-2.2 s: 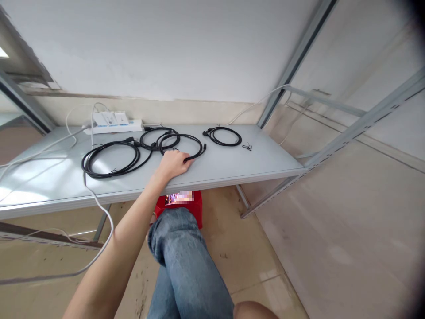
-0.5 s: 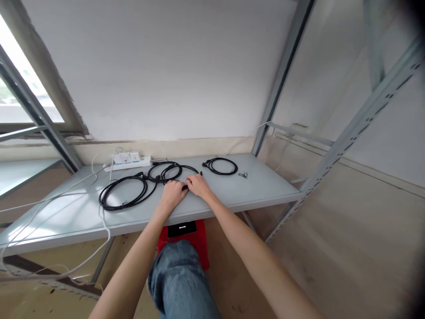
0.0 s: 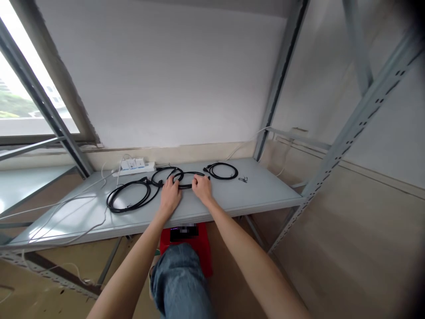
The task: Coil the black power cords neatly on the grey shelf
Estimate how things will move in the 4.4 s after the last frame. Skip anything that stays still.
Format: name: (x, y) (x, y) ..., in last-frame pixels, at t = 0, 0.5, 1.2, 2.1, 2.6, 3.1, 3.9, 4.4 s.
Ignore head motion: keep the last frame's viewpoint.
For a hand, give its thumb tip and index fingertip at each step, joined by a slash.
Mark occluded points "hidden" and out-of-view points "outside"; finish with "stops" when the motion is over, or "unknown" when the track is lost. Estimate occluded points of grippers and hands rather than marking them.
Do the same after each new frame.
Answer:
black coiled power cord: (190, 180) (193, 180) (196, 180) (193, 174) (188, 166) (201, 174) stops
black coiled power cord: (222, 171) (222, 171) (221, 171) (218, 166) (216, 170) (221, 161) (200, 163) (172, 174)
left hand: (177, 188)/(180, 185) (182, 191)/(186, 189) (200, 192)/(193, 194) (194, 182)/(188, 189) (188, 174)/(182, 183) (198, 188)/(190, 193) (199, 182)/(198, 176) (168, 186)/(168, 168)
right hand: (195, 179)/(193, 183) (205, 173)/(202, 171) (208, 170)/(210, 168) (212, 163)/(211, 161) (206, 177)/(210, 176) (218, 158)/(217, 160) (198, 171)/(198, 171) (179, 183)/(180, 183)

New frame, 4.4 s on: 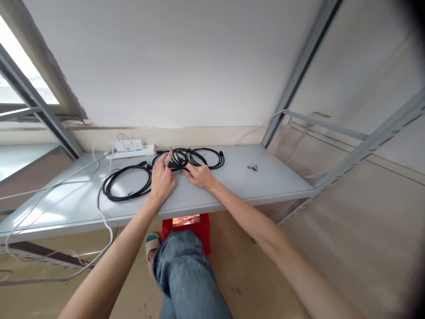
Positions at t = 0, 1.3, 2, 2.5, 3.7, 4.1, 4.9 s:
left hand: (171, 172)/(171, 152) (169, 172)/(168, 154) (167, 172)/(171, 171) (167, 169)/(168, 168) (181, 175)/(180, 174) (177, 172)/(178, 173) (177, 172)/(178, 172)
right hand: (183, 170)/(184, 170) (181, 167)/(174, 163) (193, 164)/(188, 160) (193, 163)/(187, 163) (180, 170)/(179, 173) (180, 171)/(180, 171) (181, 167)/(181, 169)

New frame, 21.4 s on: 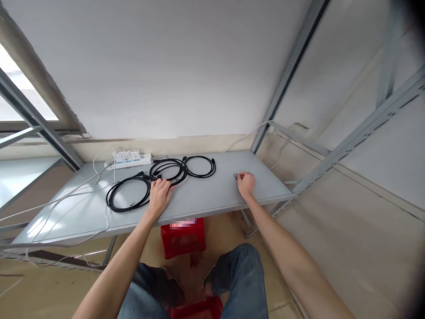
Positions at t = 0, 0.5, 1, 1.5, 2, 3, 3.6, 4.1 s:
black coiled power cord: (169, 174) (176, 179) (174, 184) (175, 185) (176, 186) (174, 185) (198, 171) (231, 152)
left hand: (172, 186)/(170, 191) (180, 194)/(175, 199) (177, 198)/(172, 203) (179, 198)/(174, 203) (182, 201)/(176, 205) (182, 199)/(174, 205) (201, 190)/(194, 194) (235, 164)/(229, 164)
right hand: (239, 175)/(239, 177) (235, 177)/(232, 173) (233, 178)/(229, 173) (195, 182)/(194, 181) (195, 183)/(196, 186) (244, 173)/(243, 176) (251, 179)/(250, 174) (249, 179)/(249, 174)

